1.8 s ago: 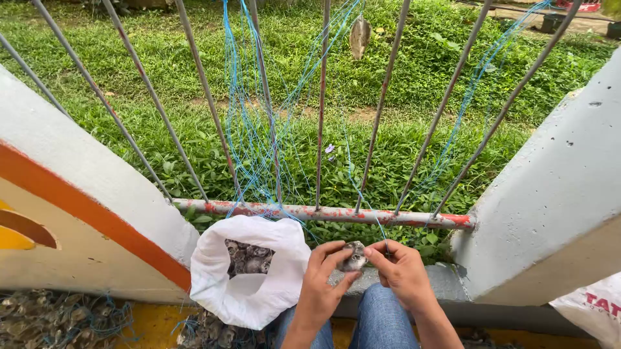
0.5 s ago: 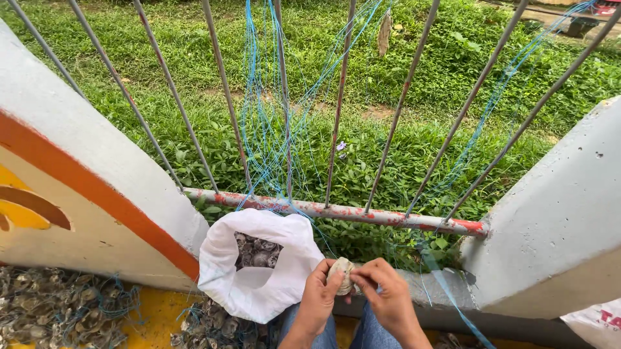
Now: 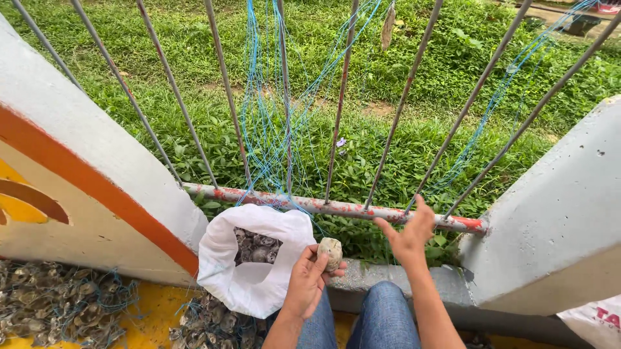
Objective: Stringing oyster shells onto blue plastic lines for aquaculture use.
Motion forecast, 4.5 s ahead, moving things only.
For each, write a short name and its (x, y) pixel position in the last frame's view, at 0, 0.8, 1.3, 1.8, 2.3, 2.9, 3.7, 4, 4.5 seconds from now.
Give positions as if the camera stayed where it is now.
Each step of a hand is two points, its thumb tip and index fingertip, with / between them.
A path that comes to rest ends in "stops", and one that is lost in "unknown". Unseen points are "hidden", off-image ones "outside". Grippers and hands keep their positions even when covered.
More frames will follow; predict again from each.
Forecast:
white woven sack of shells: (256, 260) (262, 257) (267, 241) (277, 254) stops
blue plastic line: (374, 206) (374, 206) (374, 206) (352, 209) (400, 214) (546, 187) (598, 197) (604, 171) (530, 172)
small grey-beige oyster shell: (330, 254) (252, 248) (295, 193) hidden hidden (351, 253) (361, 258) (363, 263) (363, 277)
left hand: (324, 253)/(329, 250) (252, 252)/(246, 246) (290, 196)/(299, 187) (279, 234)/(280, 223) (270, 255)/(267, 257) (334, 242)/(364, 241) (343, 240)/(368, 244) (348, 247)/(373, 250) (357, 262)/(372, 262)
right hand: (378, 219)/(420, 196) (375, 243)/(368, 243) (332, 263)/(340, 251) (351, 275)/(355, 268) (406, 279)/(394, 273) (445, 259)/(427, 244) (467, 284)/(448, 272) (462, 279)/(442, 268) (439, 256)/(421, 251)

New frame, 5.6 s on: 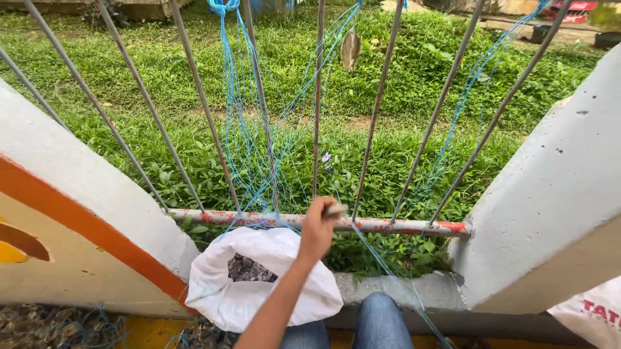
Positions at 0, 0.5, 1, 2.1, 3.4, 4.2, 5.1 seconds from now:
blue plastic line: (378, 260) (389, 220) (385, 202) (380, 116) (375, 162) (359, 204) (356, 213)
small grey-beige oyster shell: (335, 210) (344, 132) (332, 133) (335, 129) (343, 130) (344, 133) (345, 139)
left hand: (333, 216)/(337, 207) (347, 133)/(346, 125) (332, 132)/(337, 124) (337, 130)/(340, 125) (355, 127)/(359, 125) stops

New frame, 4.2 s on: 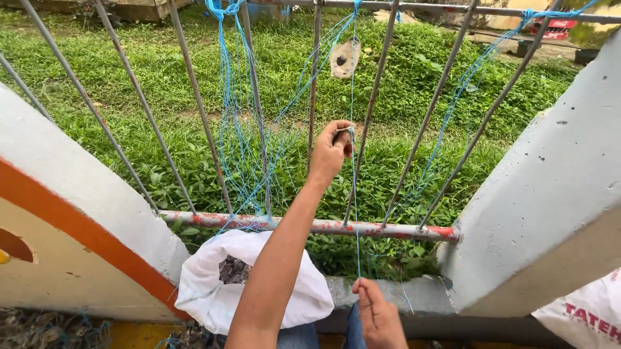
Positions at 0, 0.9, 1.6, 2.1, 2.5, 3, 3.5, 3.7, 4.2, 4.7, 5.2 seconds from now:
white woven sack of shells: (254, 282) (254, 282) (254, 282) (254, 282) (245, 279) (248, 275) (244, 263) (246, 275) (240, 269) (248, 276) (241, 273)
blue plastic line: (355, 204) (353, 213) (325, 226) (342, 189) (391, 180) (272, 123) (297, 184) (305, 189) (327, 201) stops
small grey-beige oyster shell: (343, 134) (344, 139) (320, 120) stops
left hand: (348, 132)/(352, 130) (350, 129)/(353, 128) (326, 273)/(334, 281) (297, 277)/(299, 267) (299, 308)/(303, 280) (240, 287)/(240, 272) (204, 218)/(205, 222) (187, 237)/(195, 238) (170, 240)/(166, 257) (217, 307)/(224, 297) (209, 308)/(195, 301)
right hand: (360, 292)/(354, 289) (354, 288)/(352, 283) (353, 346)/(344, 341) outside/(419, 347) (290, 292)/(310, 269) (304, 230)/(315, 222) (289, 266)/(300, 257) (313, 252)/(301, 240) (307, 248)/(312, 239) (301, 252)/(305, 250) (299, 250)/(306, 242)

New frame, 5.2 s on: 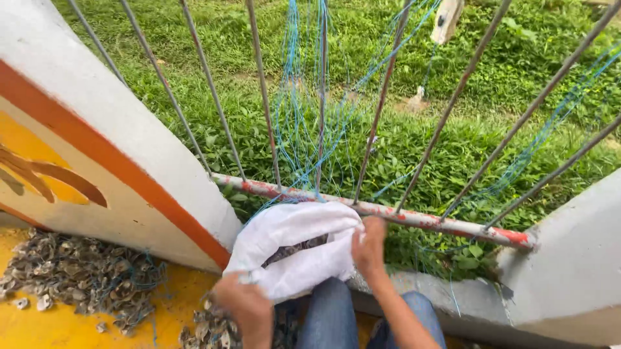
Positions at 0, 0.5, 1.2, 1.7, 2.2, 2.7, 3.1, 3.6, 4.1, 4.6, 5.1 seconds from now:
blue plastic line: (388, 184) (363, 148) (426, 198) (416, 203) (448, 195) (487, 203) (545, 196) (509, 204) (533, 201) (526, 202) (456, 233)
small whitish oyster shell: hidden hidden hidden (341, 254) (356, 263) (358, 258) (385, 269) (392, 278) (397, 281) (400, 281) (393, 277)
left hand: (260, 277)/(247, 269) (295, 228)/(297, 208) (303, 252)/(298, 251) (325, 253)/(331, 255) (359, 276)/(353, 252) (350, 254)/(357, 245) (385, 264)/(404, 246) (397, 276)/(414, 262) (402, 278)/(420, 265) (399, 279)/(413, 269) (391, 272)/(392, 267)
right hand: (351, 232)/(359, 225) (329, 276)/(334, 254) (351, 255)/(357, 251) (355, 261)/(353, 261) (374, 263)/(372, 271) (424, 266)/(406, 264) (437, 290)/(434, 277) (437, 291)/(437, 279) (432, 285)/(435, 274) (416, 286)/(417, 275) (411, 306)/(407, 298)

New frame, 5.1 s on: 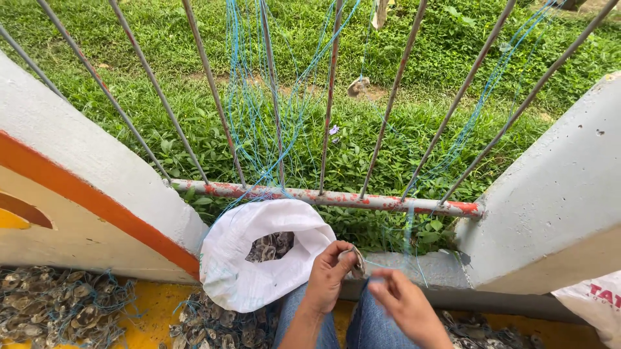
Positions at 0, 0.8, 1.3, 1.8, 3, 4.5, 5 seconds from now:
blue plastic line: (409, 213) (392, 245) (382, 249) (443, 228) (379, 158) (353, 227) (365, 204)
small whitish oyster shell: (356, 262) (353, 185) (354, 177) (352, 174) (357, 175) (357, 176) (337, 138)
left hand: (354, 258)/(355, 252) (345, 188)/(349, 182) (351, 178)/(351, 172) (347, 175)/(348, 170) (351, 174)/(351, 171) (356, 170)/(356, 171) (356, 235)/(355, 234)
right hand: (376, 287)/(372, 280) (457, 331)/(463, 315) unknown

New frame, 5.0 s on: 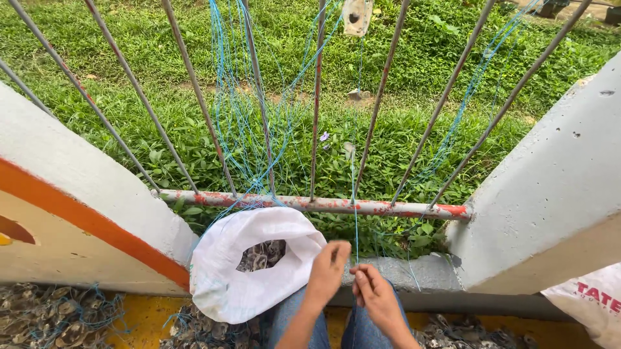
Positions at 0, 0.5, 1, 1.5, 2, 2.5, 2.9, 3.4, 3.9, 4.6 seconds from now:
white woven sack of shells: (255, 263) (255, 263) (255, 263) (247, 250) (249, 255) (253, 258) stops
blue plastic line: (355, 213) (338, 213) (359, 221) (306, 220) (320, 208) (319, 213) (315, 218) (383, 198) (381, 210) (374, 197)
broad grey-white oyster shell: hidden hidden hidden hidden hidden hidden (270, 250) (308, 275) (330, 278) (324, 309)
left hand: (346, 245)/(346, 244) (350, 255)/(350, 267) (319, 271)/(320, 264) (244, 221)/(244, 202) (256, 245)/(255, 235) (250, 247)/(258, 235) (263, 246)/(266, 237) (294, 259)/(320, 254) (317, 263)/(340, 253) (321, 284)/(337, 288)
right hand: (358, 275)/(350, 275) (362, 293)/(353, 287) (370, 296)/(363, 294) (302, 270)/(297, 267) (313, 274)/(310, 277) (322, 284)/(317, 288) (330, 277)/(323, 278) (367, 269)/(360, 262) (376, 280)/(370, 273) (391, 272)/(379, 267)

